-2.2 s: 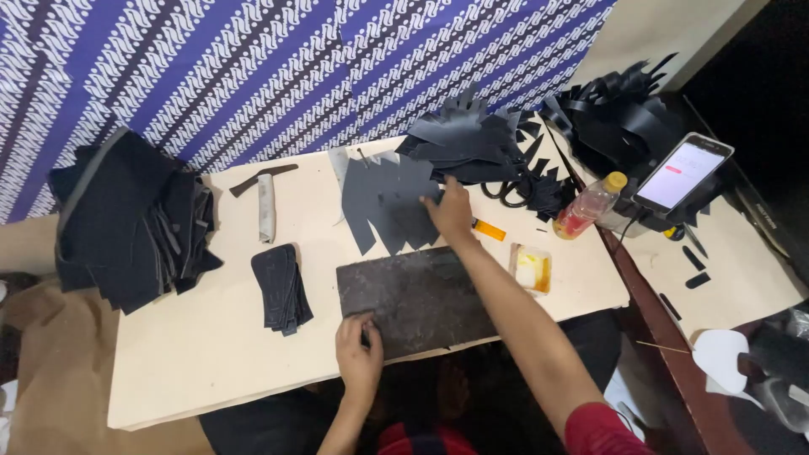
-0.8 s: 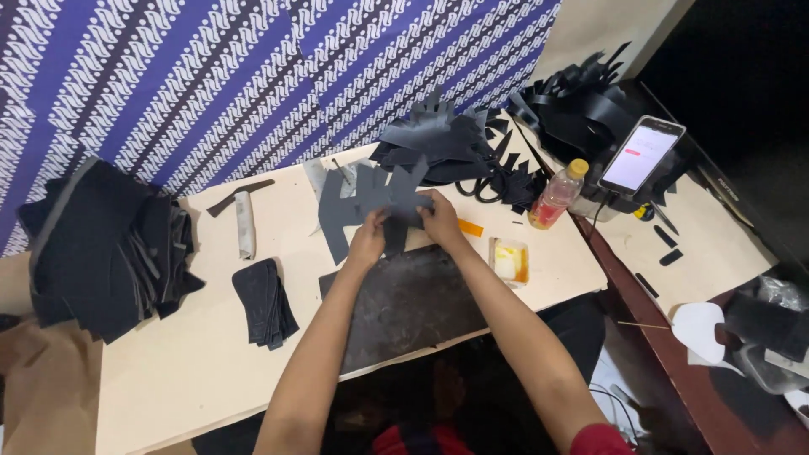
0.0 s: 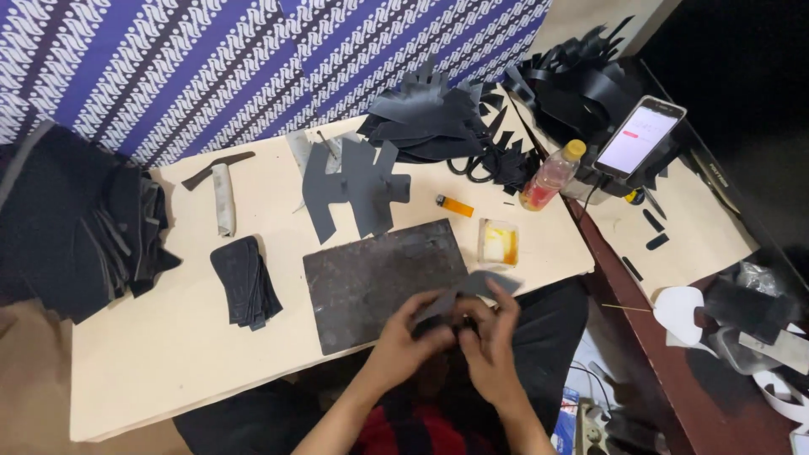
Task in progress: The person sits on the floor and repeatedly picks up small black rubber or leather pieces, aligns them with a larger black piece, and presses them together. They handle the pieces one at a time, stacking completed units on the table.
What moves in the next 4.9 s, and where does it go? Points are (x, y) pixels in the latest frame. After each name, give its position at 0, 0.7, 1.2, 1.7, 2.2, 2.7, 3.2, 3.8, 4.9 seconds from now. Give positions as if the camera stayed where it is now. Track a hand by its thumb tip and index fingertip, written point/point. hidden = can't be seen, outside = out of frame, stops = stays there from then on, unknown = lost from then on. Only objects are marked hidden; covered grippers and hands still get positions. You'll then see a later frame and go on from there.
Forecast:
large black leather piece: (460, 303) (473, 332) (467, 332) (448, 336) (435, 337) stops
small black leather tab: hidden (407, 239) (402, 240) (404, 257) (410, 264) (409, 269) (414, 271) stops
left hand: (450, 332)/(447, 294) (417, 242)/(412, 227) (406, 240)/(405, 236) (400, 251)/(402, 245) (410, 263)/(410, 243) (419, 274)/(417, 288) (423, 276)/(401, 298) (422, 278)/(405, 298) (422, 290)/(386, 304)
right hand: (465, 329)/(488, 285) (477, 323)/(484, 320) (470, 319)/(477, 304) (452, 323)/(458, 320) (447, 322)/(449, 314) stops

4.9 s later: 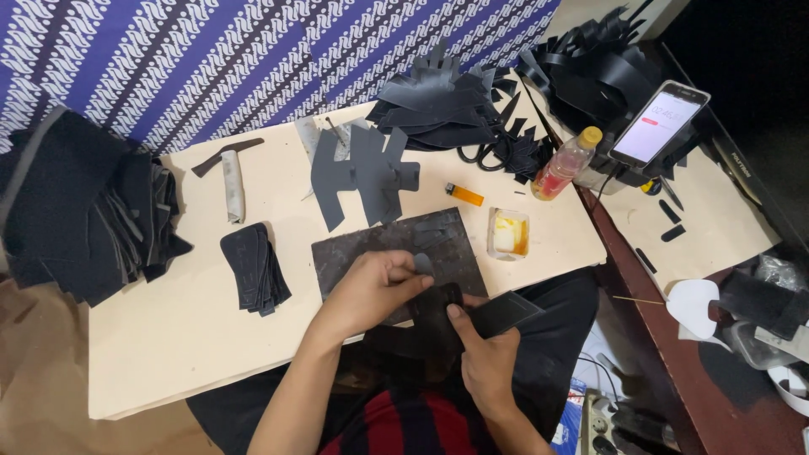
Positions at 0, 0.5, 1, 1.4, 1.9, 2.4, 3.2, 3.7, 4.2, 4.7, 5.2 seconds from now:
large black leather piece: (442, 324) (443, 324) (441, 323) (418, 323) (410, 320) (410, 317) (415, 296) (444, 171) (429, 91) stops
large black leather piece: (329, 178) (329, 178) (329, 178) (329, 178) (329, 178) (329, 178) (329, 178) (329, 178) (328, 166) (327, 167) (495, 293)
small black leather tab: (423, 265) (423, 266) (430, 263) (416, 269) (415, 267) (415, 259) (397, 246) (425, 116) (434, 50) hidden hidden
left hand: (433, 279)/(397, 292) (437, 292)/(403, 293) (431, 291)/(428, 295) (415, 297)/(413, 292) (415, 290)/(415, 288) (421, 284)/(417, 276) (405, 265)/(393, 283) (351, 251)/(335, 239) (360, 186)/(348, 180) (334, 162)/(329, 166) (435, 225)/(436, 221)
right hand: (453, 309)/(459, 300) (452, 309)/(458, 300) (457, 306)/(462, 297) (422, 301)/(428, 269) (419, 289)/(422, 262) (421, 284)/(439, 244) (435, 314)/(437, 281) (440, 180)/(473, 150) (436, 236)/(450, 222) (458, 316)/(456, 305) (493, 292)/(499, 277)

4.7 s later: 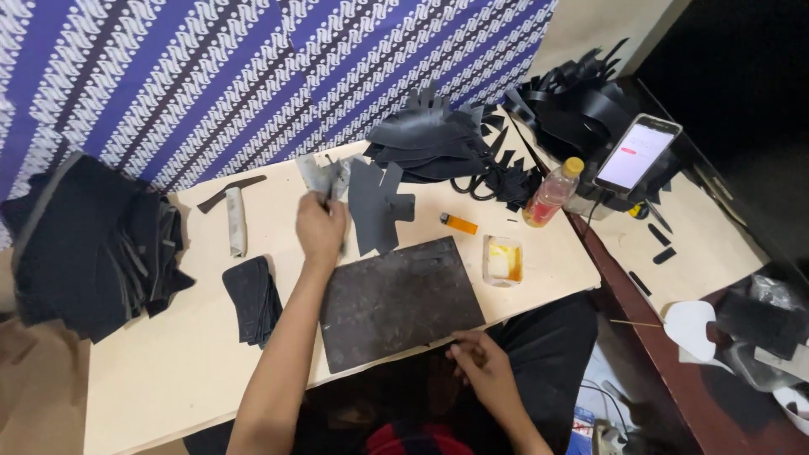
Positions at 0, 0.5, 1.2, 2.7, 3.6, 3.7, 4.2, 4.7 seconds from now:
large black leather piece: (325, 206) (488, 325) (486, 357) (444, 369) (442, 366) stops
small black leather tab: hidden (423, 265) (411, 268) (419, 308) stops
left hand: (332, 201)/(327, 205) (430, 259)/(431, 255) (410, 262)/(413, 256) (421, 310)/(409, 342) (422, 312)/(392, 345) (422, 310)/(392, 345) (420, 315)/(398, 346) (427, 335)/(431, 326)
right hand: (455, 349)/(453, 338) (489, 324)/(494, 310) (487, 345)/(489, 341) (452, 353)/(463, 350) (451, 351)/(462, 350) stops

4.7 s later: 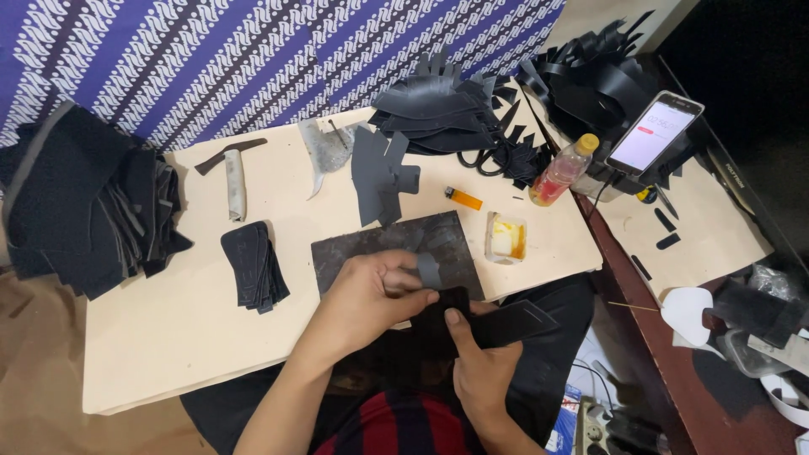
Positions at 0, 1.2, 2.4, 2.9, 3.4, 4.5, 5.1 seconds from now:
large black leather piece: (445, 326) (438, 327) (443, 321) (420, 283) (431, 86) (434, 93) (434, 93)
large black leather piece: (375, 178) (375, 178) (375, 178) (375, 178) (375, 178) (461, 269) (486, 273)
large black leather piece: hidden hidden hidden hidden hidden (422, 236) (345, 245)
small black leather tab: (429, 269) (420, 276) (431, 265) (412, 239) (426, 45) hidden hidden
left hand: (437, 295)/(440, 286) (444, 296)/(442, 304) (440, 288)/(428, 295) (387, 267)/(357, 231) (374, 234)/(368, 232) (403, 260)/(403, 249) (331, 259)/(329, 242)
right hand: (451, 313)/(463, 310) (446, 314)/(457, 314) (450, 305)/(459, 302) (417, 299)/(432, 269) (442, 113)/(473, 112) (450, 264)/(433, 240) (489, 260)/(477, 266)

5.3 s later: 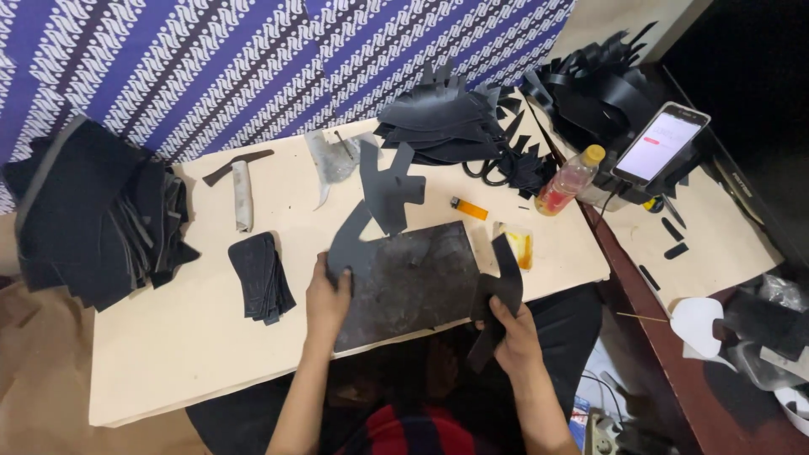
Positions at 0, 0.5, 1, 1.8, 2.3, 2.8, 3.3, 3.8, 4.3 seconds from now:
large black leather piece: (497, 297) (506, 310) (497, 314) (474, 333) (471, 342) (472, 338) stops
small black leather tab: hidden (399, 237) (403, 244) (449, 287) (451, 294) (452, 292) (450, 290) (449, 282) (444, 277)
left hand: (345, 271)/(323, 254) (421, 255)/(409, 244) (399, 246)/(398, 249) (447, 281)/(431, 313) (456, 295)/(403, 326) (455, 295)/(409, 329) (453, 295)/(414, 332) (457, 306)/(449, 318) (463, 295)/(435, 316)
right hand: (491, 295)/(488, 298) (495, 309)/(490, 310) (488, 313)/(485, 307) (465, 324)/(481, 297) (460, 332)/(479, 303) (463, 329)/(478, 304) (461, 327)/(477, 304) (460, 322)/(480, 295) (461, 320)/(480, 290)

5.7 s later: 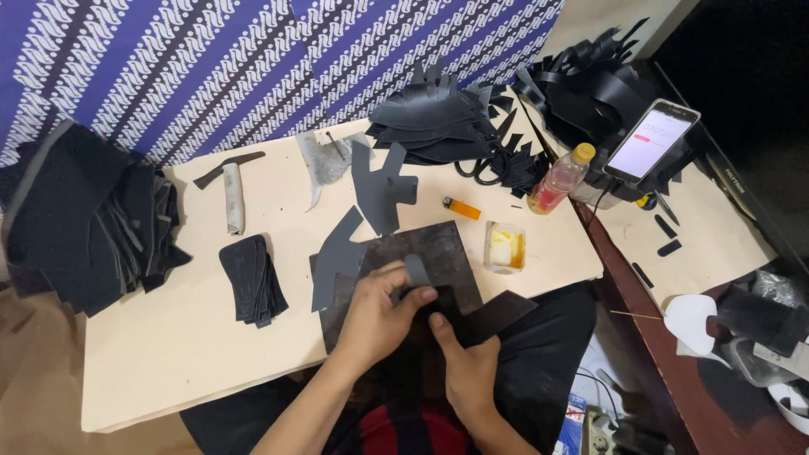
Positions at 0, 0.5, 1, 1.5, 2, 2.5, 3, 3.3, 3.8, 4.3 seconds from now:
large black leather piece: (447, 325) (432, 261) (424, 108) stops
large black leather piece: (338, 255) (338, 255) (337, 246) (402, 288) (478, 331) (460, 327) (449, 339) (452, 336) stops
small black leather tab: (417, 270) (415, 211) hidden hidden hidden hidden hidden hidden hidden hidden
small black leather tab: hidden hidden hidden hidden (397, 246) (397, 238) (427, 283) (430, 280) (426, 274) (427, 273)
left hand: (433, 287)/(431, 299) (312, 255)/(328, 252) (346, 263)/(326, 248) (389, 290)/(385, 271) (408, 269)/(404, 258) (412, 243)/(397, 235) (434, 277)/(399, 310) (437, 281)/(385, 309) (436, 284)/(381, 305) (438, 282)/(380, 305)
right hand: (437, 315)/(448, 295) (420, 256)/(430, 241) (437, 191)/(454, 179) (427, 313)/(431, 283) (477, 325)/(484, 318) (455, 317)/(469, 313) stops

